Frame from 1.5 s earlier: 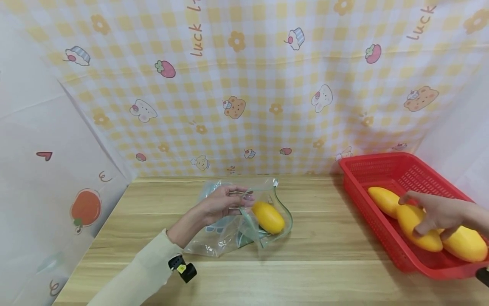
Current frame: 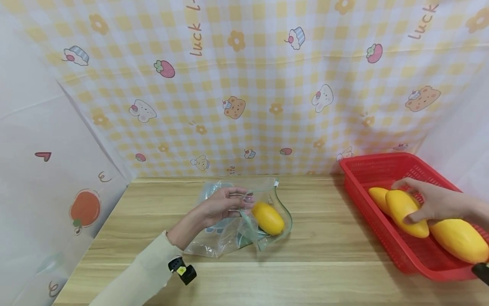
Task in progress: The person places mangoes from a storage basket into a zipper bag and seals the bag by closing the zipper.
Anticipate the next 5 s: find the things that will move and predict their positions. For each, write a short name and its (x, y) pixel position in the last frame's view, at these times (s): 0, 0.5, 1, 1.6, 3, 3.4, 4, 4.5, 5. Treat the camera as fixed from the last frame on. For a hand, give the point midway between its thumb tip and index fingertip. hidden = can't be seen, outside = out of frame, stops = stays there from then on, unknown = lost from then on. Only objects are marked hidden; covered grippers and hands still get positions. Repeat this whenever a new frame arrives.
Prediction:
plump yellow mango: (407, 213) (402, 208) (398, 205) (390, 199) (360, 198) (344, 198) (325, 203) (316, 206) (306, 207)
right hand: (397, 206) (394, 201) (391, 198) (384, 193) (354, 191) (339, 191) (319, 198) (311, 201) (301, 201)

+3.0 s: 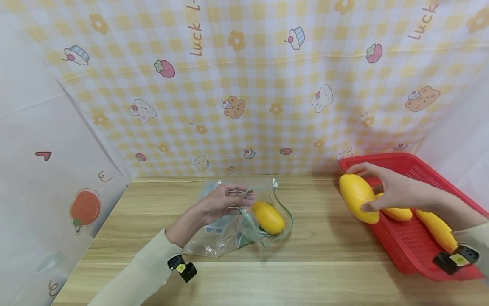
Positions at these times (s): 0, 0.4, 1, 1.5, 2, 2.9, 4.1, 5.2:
plump yellow mango: (359, 198) (343, 198) (325, 203) (316, 206) (306, 207) (283, 206) (245, 224) (245, 224)
left hand: (247, 198) (247, 198) (247, 198) (248, 199) (249, 199) (249, 194) (244, 187) (246, 192)
right hand: (354, 191) (338, 191) (318, 198) (310, 201) (300, 201) (279, 198) (285, 197) (316, 198)

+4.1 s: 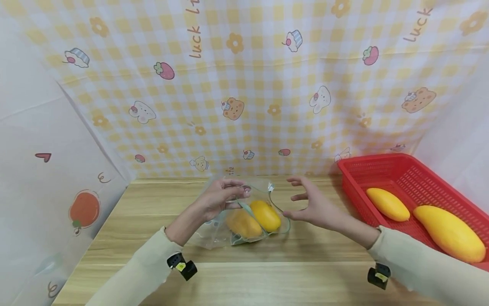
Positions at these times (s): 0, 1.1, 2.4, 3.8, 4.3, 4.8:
left hand: (243, 187) (245, 193) (244, 197) stops
right hand: (283, 198) (314, 198) (347, 188) (372, 189) (384, 196) (379, 198)

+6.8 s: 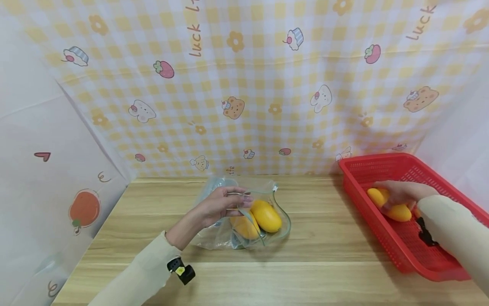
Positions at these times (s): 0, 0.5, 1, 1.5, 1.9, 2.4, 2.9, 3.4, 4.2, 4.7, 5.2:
slender yellow mango: (390, 205) (391, 204) (398, 202) (400, 200) (401, 199) (400, 194) (401, 191) (401, 189) (392, 185) (385, 184) (376, 188)
right hand: (376, 200) (378, 200) (386, 198) (388, 195) (389, 194) (389, 187) (391, 183) (392, 180) (385, 177) (377, 177) (369, 179)

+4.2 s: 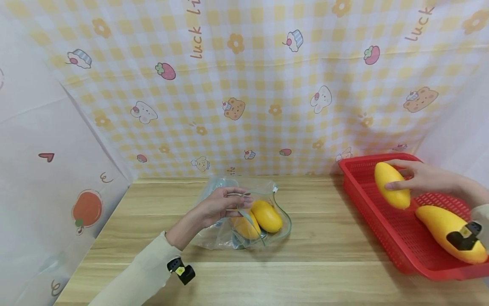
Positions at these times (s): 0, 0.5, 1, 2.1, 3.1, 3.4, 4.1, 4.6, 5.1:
slender yellow mango: (392, 185) (385, 184) (376, 188) (360, 195) (343, 201) (337, 203) (327, 203) (317, 209) (310, 214)
right hand: (385, 177) (377, 177) (369, 179) (352, 186) (333, 194) (326, 197) (317, 196) (307, 203) (300, 211)

